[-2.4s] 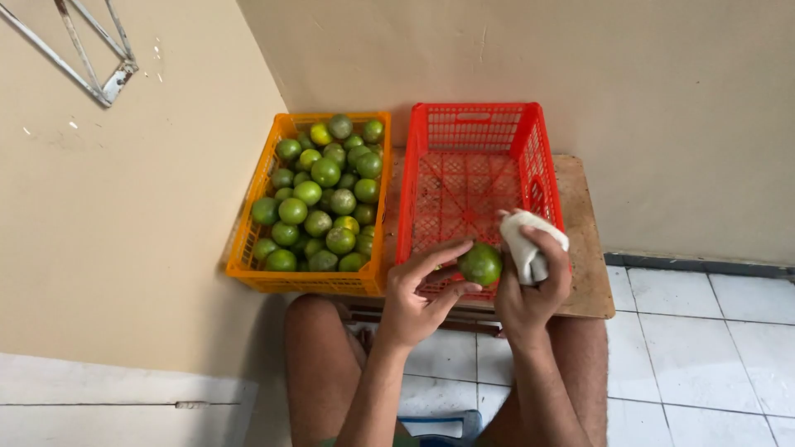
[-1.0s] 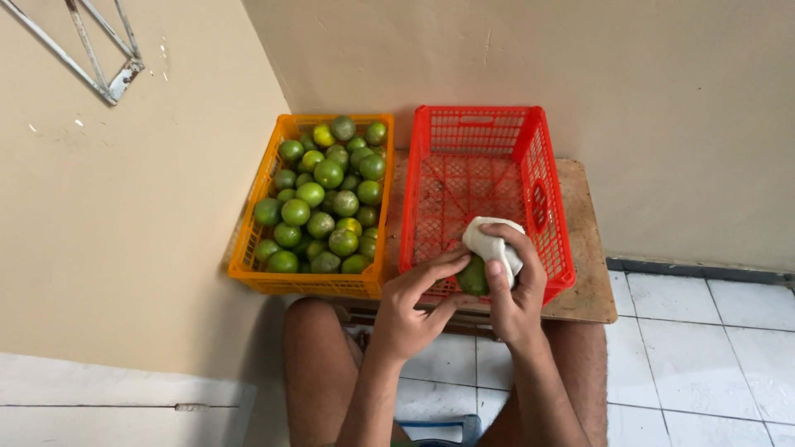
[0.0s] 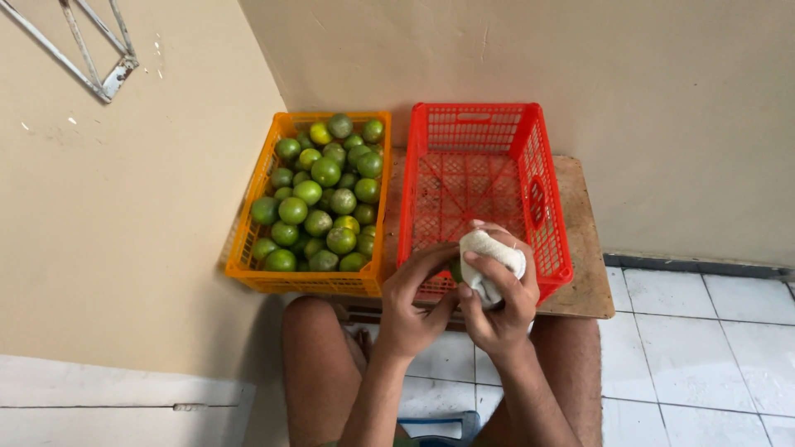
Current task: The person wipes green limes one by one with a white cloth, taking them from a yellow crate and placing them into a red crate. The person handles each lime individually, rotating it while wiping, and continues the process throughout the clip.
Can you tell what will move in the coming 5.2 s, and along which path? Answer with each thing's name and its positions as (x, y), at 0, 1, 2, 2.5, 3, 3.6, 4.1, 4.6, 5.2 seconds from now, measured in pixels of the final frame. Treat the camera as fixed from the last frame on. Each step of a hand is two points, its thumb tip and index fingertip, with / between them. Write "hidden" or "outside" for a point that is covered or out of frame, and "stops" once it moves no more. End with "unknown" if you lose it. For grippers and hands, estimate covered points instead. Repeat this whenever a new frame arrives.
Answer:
white cloth: (492, 263) (496, 254) (495, 243) (488, 245) (513, 257) (486, 240) (493, 241) (488, 256) (485, 246)
green lime: (461, 269) (464, 274) (472, 273) (454, 255) (464, 261) (466, 266) (470, 270) (459, 267) (452, 256)
left hand: (467, 283)/(457, 248) (469, 283)/(463, 252) (476, 290)/(467, 256) (455, 271)/(445, 238) (463, 276)/(453, 245) (471, 280)/(462, 247) (469, 287)/(458, 253) (472, 282)/(458, 245) (460, 269)/(445, 239)
right hand: (463, 285)/(467, 254) (476, 273)/(479, 240) (503, 254)/(493, 219) (472, 257)/(473, 225) (485, 281)/(497, 242) (482, 251)/(477, 216) (492, 258)/(482, 226) (466, 277)/(462, 253) (466, 266)/(468, 230)

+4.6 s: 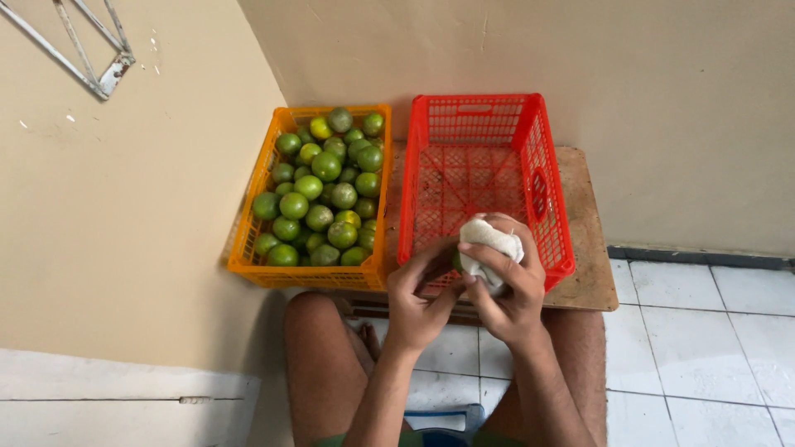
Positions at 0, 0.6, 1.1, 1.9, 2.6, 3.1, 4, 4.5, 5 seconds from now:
white cloth: (489, 250) (487, 239) (489, 243) (498, 252) (498, 235) (490, 252) (502, 246) (484, 238) (485, 246)
left hand: (474, 276)/(460, 239) (462, 263)/(446, 232) (459, 269)/(442, 239) (478, 283)/(458, 246) (474, 273)/(464, 243) (468, 287)/(454, 241) (471, 280)/(459, 260) (452, 260)/(455, 251) (462, 276)/(448, 240)
right hand: (467, 271)/(463, 247) (468, 259)/(469, 224) (463, 263)/(471, 227) (482, 280)/(485, 240) (500, 255)/(501, 217) (457, 275)/(475, 233) (502, 264)/(506, 229) (488, 253)/(492, 213) (486, 254)/(484, 218)

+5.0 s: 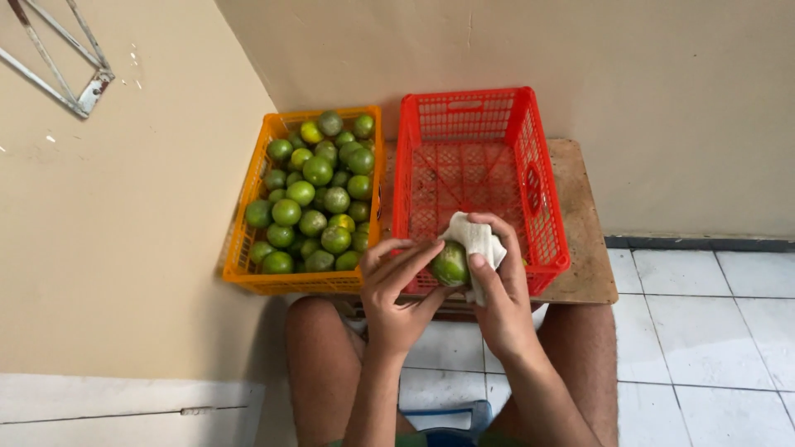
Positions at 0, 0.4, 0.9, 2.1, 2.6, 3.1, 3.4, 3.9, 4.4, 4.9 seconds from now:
white cloth: (477, 245) (481, 246) (492, 241) (583, 214) (586, 217) (589, 211) (573, 208) (588, 211) (582, 216) (577, 218)
green lime: (451, 263) (449, 254) (468, 267) (482, 219) (522, 241) (530, 245) (529, 243) (527, 244) (514, 234) (514, 234)
left hand: (455, 276)/(438, 240) (462, 265)/(442, 235) (472, 276)/(464, 254) (485, 240)/(477, 200) (525, 256)/(524, 229) (524, 252)/(530, 234) (528, 244)/(527, 233) (524, 244)/(526, 236) (385, 171)/(386, 156) (326, 215)/(330, 195)
right hand: (478, 253)/(475, 217) (462, 269)/(469, 232) (486, 261)/(485, 228) (600, 215)/(595, 194) (616, 220)/(611, 196) (623, 219)/(616, 194) (589, 216)/(584, 192) (603, 214)/(604, 191) (597, 219)/(601, 196) (590, 221)/(596, 197)

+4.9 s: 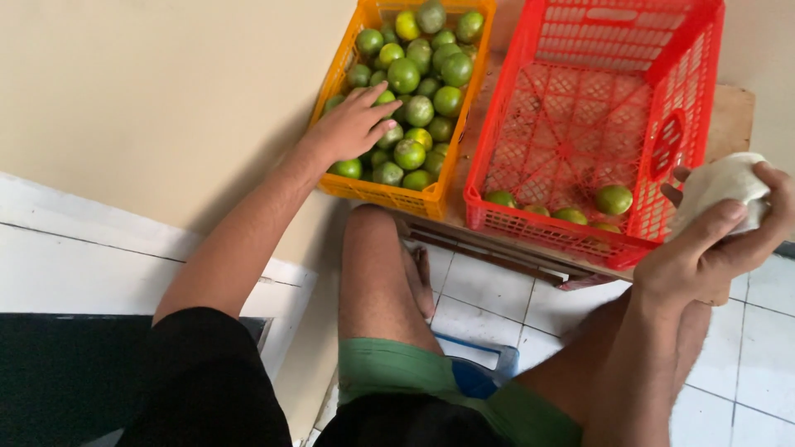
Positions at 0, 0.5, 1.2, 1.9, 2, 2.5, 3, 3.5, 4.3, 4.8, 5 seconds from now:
white cloth: (720, 195) (712, 191) (727, 190) (715, 187) (710, 189) (692, 192) (687, 193) (658, 164) (640, 156) stops
green lime: hidden hidden (465, 111) (562, 156) (555, 164) (560, 175) (560, 177) (573, 154) (589, 164) stops
left hand: (392, 124)/(401, 102) (381, 144)/(395, 112) (480, 143)/(488, 99) (565, 150)/(587, 162) (571, 168)/(573, 175) (574, 176)/(566, 180) (576, 179)/(564, 185) (572, 186)/(592, 133) (577, 185)/(606, 141) (580, 189)/(600, 144) (586, 190)/(601, 144)
right hand: (741, 204)/(768, 171) (733, 202)/(749, 171) (740, 201)/(763, 173) (716, 202)/(732, 164) (703, 205)/(727, 168) (683, 205)/(705, 169) (665, 201)/(693, 167) (665, 178)/(670, 138) (604, 156)/(652, 119) (602, 157)/(647, 115) (599, 155)/(642, 118)

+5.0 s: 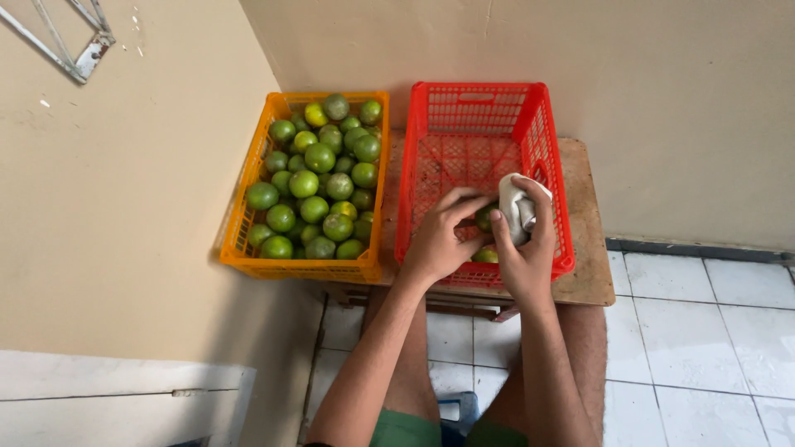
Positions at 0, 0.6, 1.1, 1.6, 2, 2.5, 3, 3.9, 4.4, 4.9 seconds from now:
left hand: (493, 237)/(495, 199) (483, 217)/(486, 177) (484, 218)/(488, 181) (485, 217)/(484, 184) (485, 218)/(484, 188) (485, 220)/(485, 189) (490, 218)/(484, 184) (489, 224)/(484, 190) (490, 225)/(486, 191) (492, 222)/(489, 185)
right hand: (495, 209)/(516, 179) (500, 208)/(521, 178) (499, 210)/(521, 179) (496, 205)/(517, 179) (494, 209)/(508, 185) (494, 209)/(509, 187) (505, 206)/(515, 182) (509, 208)/(512, 184) (507, 210)/(512, 186) (519, 210)/(525, 185)

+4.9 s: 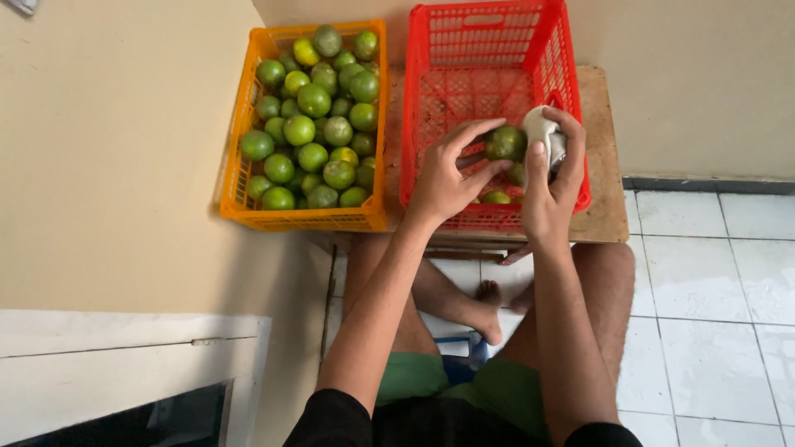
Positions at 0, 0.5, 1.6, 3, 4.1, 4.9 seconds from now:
white cloth: (544, 137) (544, 139) (543, 150) (546, 146) (558, 220) (559, 199)
green lime: (506, 144) (504, 147) (507, 154) (505, 153) (513, 222) (511, 201)
left hand: (508, 160)/(506, 117) (506, 163)/(504, 121) (511, 168)/(508, 127) (512, 169)/(504, 128) (515, 232)/(528, 196) (519, 220)/(499, 179)
right hand: (542, 142)/(549, 112) (541, 141)/(549, 109) (545, 147)/(548, 118) (534, 155)/(540, 120) (530, 257)/(526, 236) (521, 219)/(541, 176)

